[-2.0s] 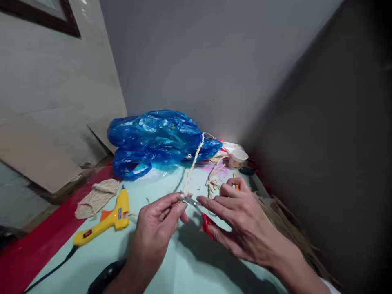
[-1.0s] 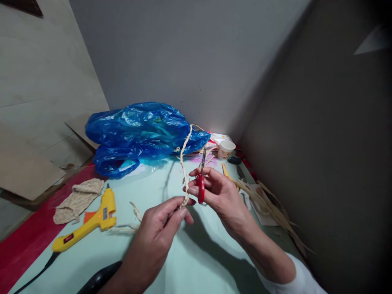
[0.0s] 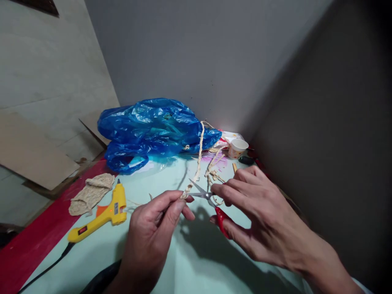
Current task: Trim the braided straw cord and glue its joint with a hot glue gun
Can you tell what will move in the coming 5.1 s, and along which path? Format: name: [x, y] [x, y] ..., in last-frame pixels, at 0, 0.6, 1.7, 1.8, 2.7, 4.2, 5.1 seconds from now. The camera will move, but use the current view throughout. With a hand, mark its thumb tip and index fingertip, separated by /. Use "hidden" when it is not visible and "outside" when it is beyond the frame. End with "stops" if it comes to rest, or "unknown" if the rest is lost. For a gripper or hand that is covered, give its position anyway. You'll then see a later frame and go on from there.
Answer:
red-handled scissors: [212, 202] [205, 202] [217, 179] [220, 178] [226, 175] [210, 201] [206, 200]
braided straw cord: [197, 174] [191, 175] [203, 181] [206, 181] [210, 182] [199, 177] [192, 175]
left hand: [184, 199]/[191, 202] [186, 201]/[192, 211] [193, 209]/[197, 214] [193, 211]/[200, 216] [193, 209]/[201, 212] [188, 203]/[191, 201] [187, 203]/[189, 202]
right hand: [219, 214]/[215, 203] [215, 207]/[206, 198] [204, 187]/[206, 178] [206, 186]/[210, 178] [211, 182]/[217, 173] [220, 210]/[212, 201] [216, 203]/[208, 197]

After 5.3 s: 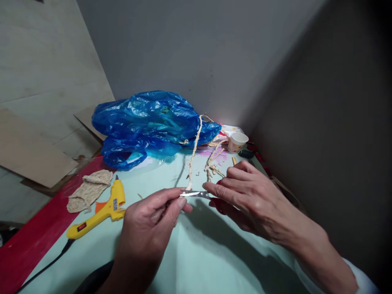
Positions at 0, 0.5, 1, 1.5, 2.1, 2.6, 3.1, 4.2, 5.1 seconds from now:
red-handled scissors: [204, 195] [205, 196] [203, 197] [222, 172] [255, 154] [251, 154] [243, 157] [229, 167] [236, 164]
braided straw cord: [190, 170] [190, 169] [192, 168] [200, 169] [220, 176] [220, 180] [217, 180] [212, 171] [217, 170]
left hand: [185, 199]/[188, 197] [186, 196]/[186, 194] [185, 197]/[186, 195] [186, 198]/[189, 195] [204, 206]/[205, 214] [203, 209]/[201, 225] [204, 206]/[203, 211] [206, 202]/[204, 218] [205, 189]/[202, 182]
right hand: [214, 199]/[206, 194] [214, 201]/[204, 193] [215, 203]/[204, 194] [211, 179]/[208, 174] [236, 159]/[245, 152] [232, 163]/[244, 155] [228, 163]/[234, 155] [212, 178]/[223, 160] [215, 179]/[227, 161]

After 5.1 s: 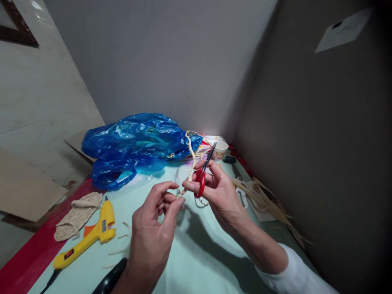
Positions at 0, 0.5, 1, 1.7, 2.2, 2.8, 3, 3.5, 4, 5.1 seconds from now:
red-handled scissors: [203, 171] [208, 172] [207, 169] [187, 190] [186, 192] [201, 172] [198, 175] [196, 192] [206, 175] [192, 190]
braided straw cord: [189, 178] [187, 181] [184, 179] [170, 171] [168, 173] [177, 175] [183, 179] [180, 184] [184, 184] [170, 180]
left hand: [181, 197]/[178, 190] [183, 201]/[189, 207] [182, 197]/[186, 204] [169, 193]/[175, 194] [170, 191]/[173, 199] [171, 192]/[177, 196] [182, 199]/[184, 206] [189, 208]/[193, 207] [178, 197]/[186, 209] [167, 193]/[176, 197]
right hand: [186, 186]/[198, 169] [194, 181]/[199, 168] [196, 178]/[197, 174] [193, 202]/[188, 188] [193, 194]/[192, 197] [188, 179]/[192, 174] [183, 186]/[189, 177] [186, 199]/[188, 196] [189, 189]/[196, 180] [198, 193]/[193, 185]

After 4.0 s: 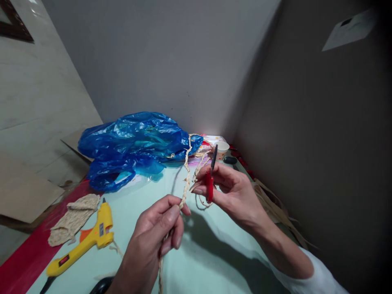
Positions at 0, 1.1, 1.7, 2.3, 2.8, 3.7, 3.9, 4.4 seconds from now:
red-handled scissors: [211, 177] [194, 192] [194, 189] [190, 193] [192, 190] [189, 194] [189, 191] [206, 172]
braided straw cord: [186, 186] [172, 183] [172, 183] [177, 180] [172, 182] [176, 181] [175, 181] [185, 185]
left hand: [181, 201]/[189, 214] [169, 196]/[178, 201] [169, 197]/[177, 201] [175, 196]/[180, 204] [168, 193]/[170, 198] [174, 196]/[176, 190] [174, 196]/[176, 190] [180, 203]/[179, 197]
right hand: [192, 192]/[200, 182] [201, 196]/[196, 187] [202, 192]/[197, 186] [198, 197]/[193, 191] [200, 193]/[198, 190] [195, 196]/[192, 191] [197, 195]/[192, 193] [193, 180]/[196, 179]

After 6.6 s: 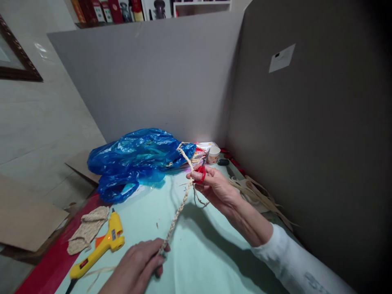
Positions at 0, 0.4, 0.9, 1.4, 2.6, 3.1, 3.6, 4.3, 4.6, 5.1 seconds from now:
red-handled scissors: [202, 173] [208, 178] [219, 179] [228, 176] [211, 187] [212, 187] [209, 191] [197, 202] [196, 202] [195, 206]
braided straw cord: [186, 196] [187, 200] [196, 194] [190, 189] [197, 211] [197, 205] [194, 210] [184, 213] [183, 215] [182, 210]
left hand: [160, 254]/[170, 251] [165, 208]/[165, 198] [174, 205]/[175, 197] [168, 201]/[168, 205] [173, 218]/[179, 213] [192, 216]/[202, 223] [195, 223]/[198, 224] [186, 225]/[185, 223] [184, 219]/[182, 226] [173, 215]/[174, 225]
right hand: [191, 174]/[197, 171] [198, 179]/[202, 178] [210, 181]/[213, 181] [217, 175]/[224, 175] [200, 189]/[206, 188] [201, 189]/[205, 187] [198, 194]/[202, 191] [183, 211]/[191, 203] [181, 213]/[190, 205] [178, 213]/[189, 206]

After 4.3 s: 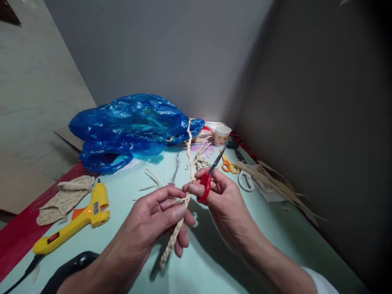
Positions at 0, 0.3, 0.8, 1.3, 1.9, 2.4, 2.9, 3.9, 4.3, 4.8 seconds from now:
red-handled scissors: [209, 176] [208, 177] [206, 180] [189, 220] [185, 215] [210, 183] [216, 170] [217, 170] [218, 166] [210, 214]
braided straw cord: [189, 189] [187, 191] [186, 185] [173, 168] [175, 167] [183, 171] [197, 181] [197, 186] [191, 175] [193, 174]
left hand: [192, 204]/[188, 202] [191, 196]/[184, 205] [174, 190]/[174, 202] [155, 181]/[158, 191] [159, 194]/[166, 191] [160, 203]/[171, 204] [183, 210]/[189, 205] [188, 203]/[194, 224] [178, 193]/[185, 211] [177, 195]/[184, 205]
right hand: [188, 186]/[199, 178] [186, 188]/[197, 180] [182, 187]/[196, 182] [179, 224]/[182, 251] [176, 216]/[177, 243] [198, 176]/[194, 196] [198, 178]/[207, 168] [201, 176]/[209, 168] [218, 167]/[213, 177] [228, 200]/[208, 252]

